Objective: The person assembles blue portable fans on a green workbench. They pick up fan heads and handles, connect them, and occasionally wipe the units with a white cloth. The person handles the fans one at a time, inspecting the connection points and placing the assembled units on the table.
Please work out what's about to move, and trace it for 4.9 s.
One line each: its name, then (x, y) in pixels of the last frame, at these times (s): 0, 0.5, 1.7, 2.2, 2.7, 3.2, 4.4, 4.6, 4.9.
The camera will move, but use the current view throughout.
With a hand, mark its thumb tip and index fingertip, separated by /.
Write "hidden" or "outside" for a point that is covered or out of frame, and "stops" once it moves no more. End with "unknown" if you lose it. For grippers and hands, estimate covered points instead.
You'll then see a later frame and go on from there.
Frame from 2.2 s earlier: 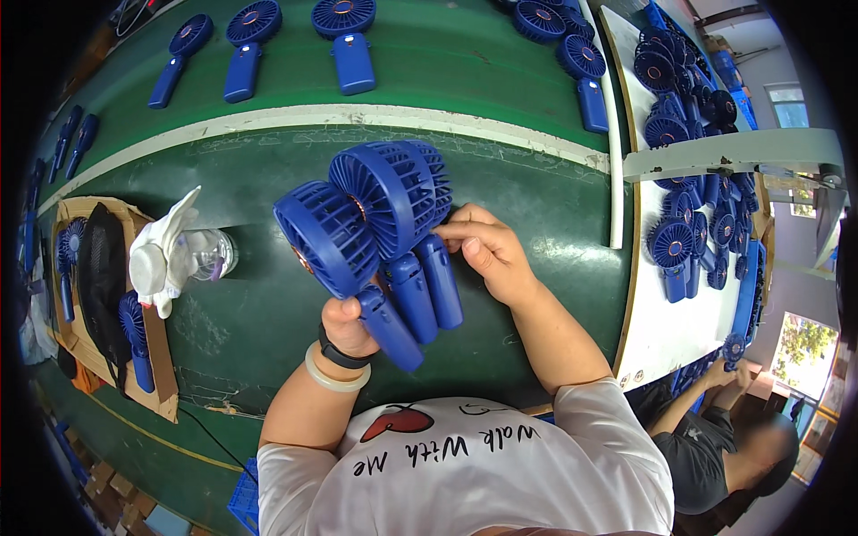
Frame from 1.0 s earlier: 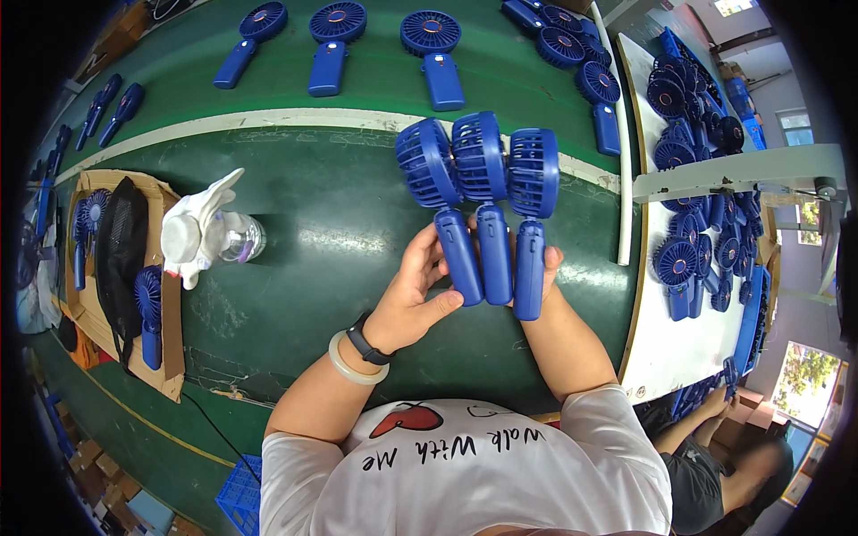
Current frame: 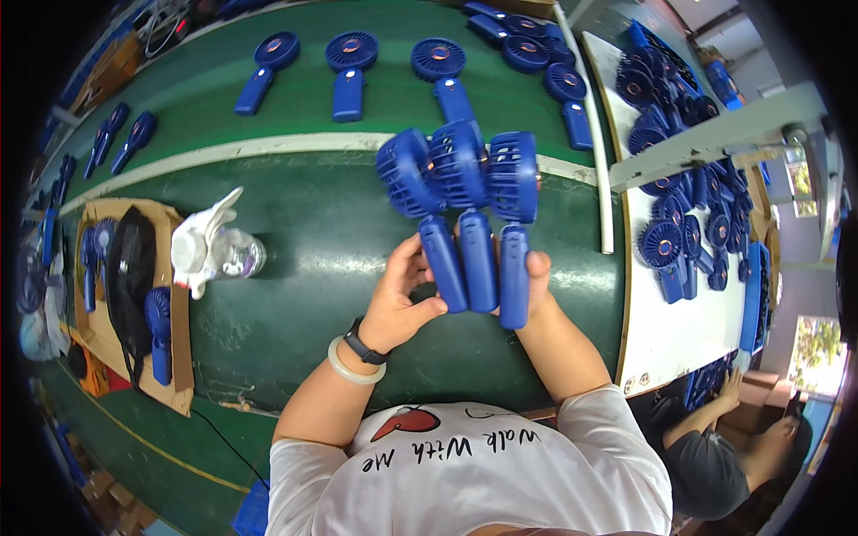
bunch of three blue fans: (468, 208) (647, 285) (683, 227) stops
blue portable fan: (444, 76) (444, 76) (444, 76) (487, 88) (491, 106) (459, 124) (247, 237) (232, 242) (187, 248)
clear bottle with white cloth: (214, 249) (214, 249) (214, 249) (214, 249) (214, 249) (214, 249) (214, 249) (207, 258) (230, 222)
left hand: (450, 302)/(433, 236) (432, 291)/(435, 263) (470, 285)/(477, 257) (462, 233)/(458, 193) (464, 232)/(457, 191) (468, 218)/(435, 160) (210, 325)/(257, 248) (197, 325)/(249, 275) (187, 329)/(182, 271)
right hand: (532, 262)/(461, 238) (622, 320)/(664, 300) (681, 199)/(690, 190) (493, 112)/(495, 99) (513, 116)/(476, 102) (461, 140)/(458, 123) (263, 262)/(255, 207) (242, 280)/(250, 248) (279, 227)/(241, 183)

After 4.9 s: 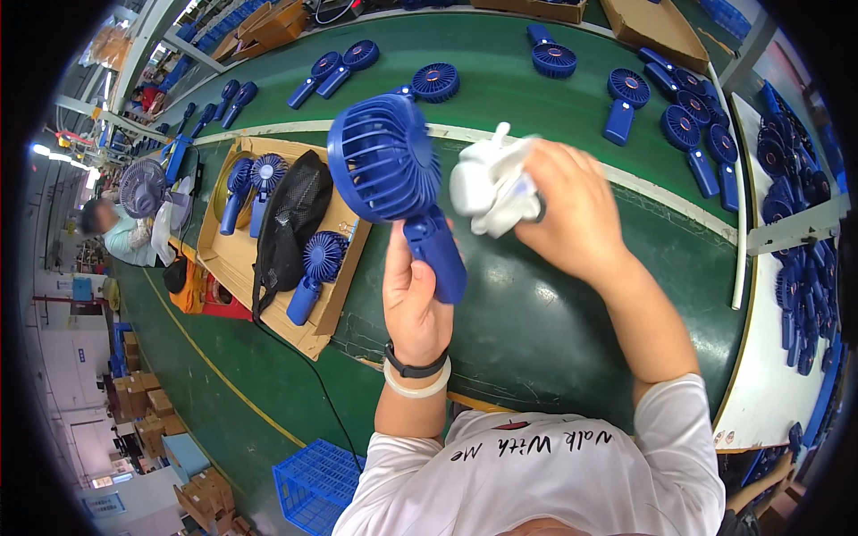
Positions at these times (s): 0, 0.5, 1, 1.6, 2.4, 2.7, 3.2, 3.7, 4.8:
blue portable fan: (405, 196) (416, 180) (330, 190) (610, 157) (611, 142) (608, 141) (601, 153) (598, 159) (583, 153)
blue portable fan: (623, 102) (623, 102) (623, 102) (623, 102) (702, 119) (701, 128) (680, 144) (624, 149) (620, 143)
blue portable fan: (688, 145) (688, 145) (688, 145) (688, 145) (688, 145) (688, 145) (688, 145) (688, 145) (721, 146)
clear bottle with white cloth: (499, 185) (502, 240) (460, 213) (429, 227) stops
left hand: (414, 264)/(413, 212) (442, 244)/(408, 195) (351, 263)/(376, 200) (627, 197)/(617, 167) (625, 166)/(619, 153) (625, 171)/(620, 156) (605, 166)/(606, 146) (604, 170)/(605, 148) (585, 159)/(616, 150)
right hand: (524, 206)/(513, 156) (528, 244)/(524, 220) (442, 254)/(447, 198) (593, 191)/(603, 165) (713, 174)/(670, 140) (706, 169)/(670, 146) (662, 178)/(657, 154) (640, 185)/(644, 157) (701, 183)/(685, 152)

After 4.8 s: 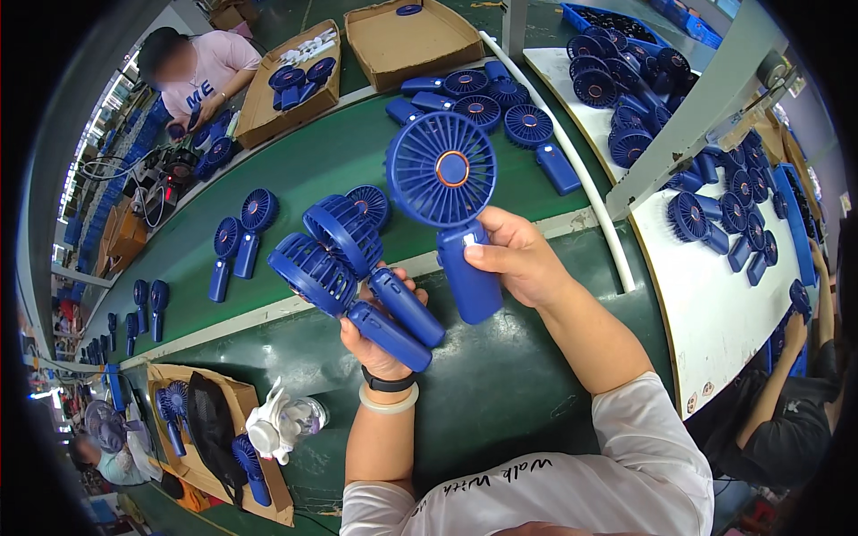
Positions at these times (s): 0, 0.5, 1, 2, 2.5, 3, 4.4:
blue portable fan: (346, 301) (351, 309) (345, 314) (684, 319) (707, 291) stops
blue portable fan: (371, 267) (377, 270) (374, 280) (680, 281) (723, 264) stops
blue portable fan: (452, 208) (451, 205) (409, 253) (680, 255) hidden hidden hidden
blue portable fan: (366, 209) (366, 209) (366, 209) (452, 225) (429, 307) (421, 303) (408, 304)
blue portable fan: (410, 114) (410, 114) (410, 114) (410, 114) (410, 114) (410, 114) (457, 255)
left hand: (337, 322)/(382, 264) (346, 329)/(389, 276) (349, 332)/(389, 262) (417, 259)/(460, 246) (460, 353)/(446, 282) (448, 323)/(439, 295) (439, 321)/(430, 295)
right hand: (467, 254)/(444, 219) (456, 248)/(444, 216) (440, 297)/(420, 257) (684, 373)/(690, 308) (705, 294)/(716, 279) (505, 251)/(494, 242) (522, 243)/(467, 247)

